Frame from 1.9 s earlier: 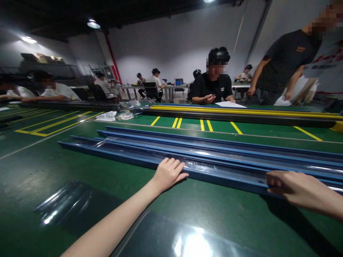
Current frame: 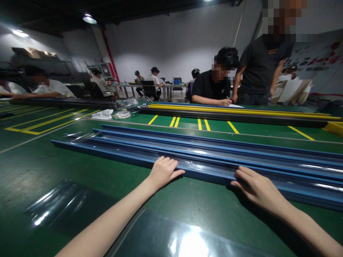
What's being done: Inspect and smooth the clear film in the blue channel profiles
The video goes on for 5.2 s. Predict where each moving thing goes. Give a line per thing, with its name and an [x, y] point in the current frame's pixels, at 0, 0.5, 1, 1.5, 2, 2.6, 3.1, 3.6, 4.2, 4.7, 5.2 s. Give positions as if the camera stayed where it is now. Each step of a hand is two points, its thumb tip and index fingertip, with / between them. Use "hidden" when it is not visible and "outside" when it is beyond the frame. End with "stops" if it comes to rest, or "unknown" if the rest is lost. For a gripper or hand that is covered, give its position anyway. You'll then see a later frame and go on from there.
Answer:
left hand: [185, 172]/[173, 170] [185, 172]/[172, 170] [184, 172]/[173, 168] [184, 171]/[174, 168] [183, 171]/[175, 167] [183, 171]/[176, 166] [182, 171]/[178, 163] [182, 170]/[177, 161] [183, 170]/[177, 162] [183, 170]/[177, 162] [184, 171]/[179, 163]
right hand: [233, 182]/[238, 185] [234, 183]/[238, 185] [234, 182]/[238, 184] [234, 182]/[237, 184] [233, 182]/[236, 183] [235, 181]/[238, 184] [255, 182]/[262, 185] [251, 183]/[256, 182] [228, 178]/[230, 177] [211, 171]/[216, 174] [222, 175]/[227, 178]

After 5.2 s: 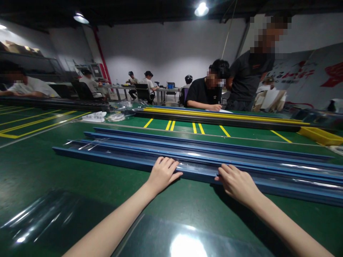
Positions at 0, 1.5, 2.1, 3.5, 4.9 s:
long blue channel profile: [190, 171] [198, 173] [197, 173] [207, 176] [207, 177]
left hand: [182, 174]/[178, 166] [184, 175]/[173, 173] [183, 174]/[177, 169] [185, 178]/[178, 167] [184, 177]/[175, 172]
right hand: [218, 176]/[222, 178] [228, 181]/[234, 182] [208, 180]/[212, 180] [232, 185]/[239, 186] [217, 183]/[213, 177]

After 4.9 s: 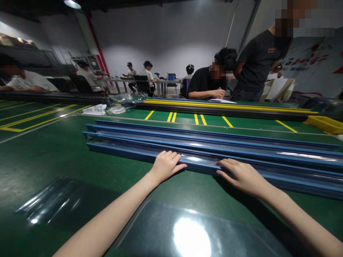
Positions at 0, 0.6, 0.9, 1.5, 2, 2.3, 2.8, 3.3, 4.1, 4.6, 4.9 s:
long blue channel profile: [209, 166] [209, 165] [211, 166] [227, 166] [228, 168] [229, 168] [227, 168] [225, 168] [224, 167] [222, 166] [221, 167]
left hand: [186, 166]/[177, 161] [186, 166]/[179, 160] [186, 166]/[182, 158] [186, 166]/[180, 158] [186, 165]/[179, 160] [186, 165]/[178, 160] [185, 165]/[176, 163] [186, 165]/[176, 163] [186, 165]/[177, 162] [175, 165]/[173, 160] [173, 164]/[170, 159]
right hand: [219, 171]/[215, 166] [205, 165]/[209, 166] [210, 166]/[214, 168] [245, 173]/[251, 175] [240, 174]/[243, 174] [226, 170]/[230, 171] [223, 169]/[228, 172] [221, 172]/[223, 171] [220, 173]/[216, 168] [197, 168]/[198, 166] [190, 165]/[193, 167]

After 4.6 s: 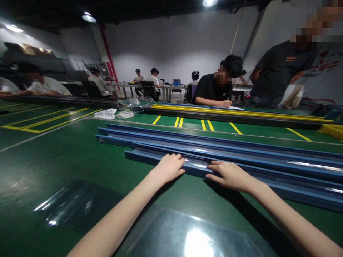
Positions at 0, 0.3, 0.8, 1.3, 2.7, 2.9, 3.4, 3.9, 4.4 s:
left hand: [185, 171]/[183, 166] [183, 170]/[179, 165] [184, 171]/[180, 166] [178, 173]/[176, 163] [173, 172]/[171, 164] [173, 172]/[169, 166] [173, 172]/[166, 166] [174, 172]/[165, 167] [172, 169]/[165, 165]
right hand: [207, 175]/[208, 173] [200, 172]/[202, 174] [201, 171]/[204, 175] [207, 175]/[212, 181] [190, 173]/[191, 172] stops

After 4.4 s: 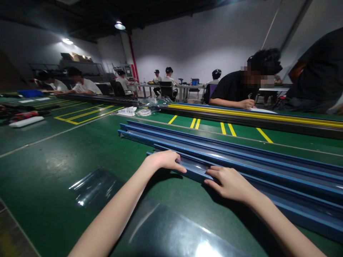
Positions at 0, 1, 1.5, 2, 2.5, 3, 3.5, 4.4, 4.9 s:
long blue channel profile: [254, 191] [254, 191] [255, 191] [256, 191] [254, 192] [257, 193] [259, 195] [243, 197] [237, 185]
left hand: [185, 172]/[179, 167] [162, 153]/[162, 158] [165, 145]/[160, 149] [199, 162]/[198, 159] [196, 162]/[198, 158] [197, 161]/[197, 158] [223, 171]/[213, 170] [202, 170]/[196, 172] [191, 160]/[189, 157]
right hand: [206, 180]/[208, 181] [206, 179]/[209, 181] [206, 180]/[209, 181] [206, 180]/[210, 182] [217, 180]/[217, 182] [311, 198]/[305, 198] [301, 196]/[293, 198] [314, 214]/[304, 211] outside/[326, 201]

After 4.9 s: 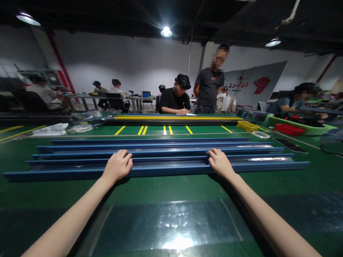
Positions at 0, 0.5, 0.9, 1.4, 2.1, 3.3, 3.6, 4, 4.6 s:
long blue channel profile: [173, 167] [173, 162] [171, 161] [170, 159] [168, 159] stops
long blue channel profile: [165, 144] [165, 144] [165, 144] [165, 144] [165, 144] [167, 144] [168, 142] [168, 136] [168, 153]
left hand: [131, 158]/[132, 158] [131, 155]/[133, 153] [132, 154]/[133, 152] [131, 150]/[131, 151] [157, 140]/[159, 137] [169, 139]/[163, 138] [169, 141]/[162, 133] [167, 138]/[161, 127] [162, 159]/[156, 142]
right hand: [210, 156]/[207, 156] [205, 153]/[202, 148] [202, 152]/[201, 151] [199, 151]/[199, 150] [181, 142]/[180, 138] [174, 140]/[180, 140] [175, 140]/[181, 135] [177, 135]/[182, 128] [176, 157]/[182, 144]

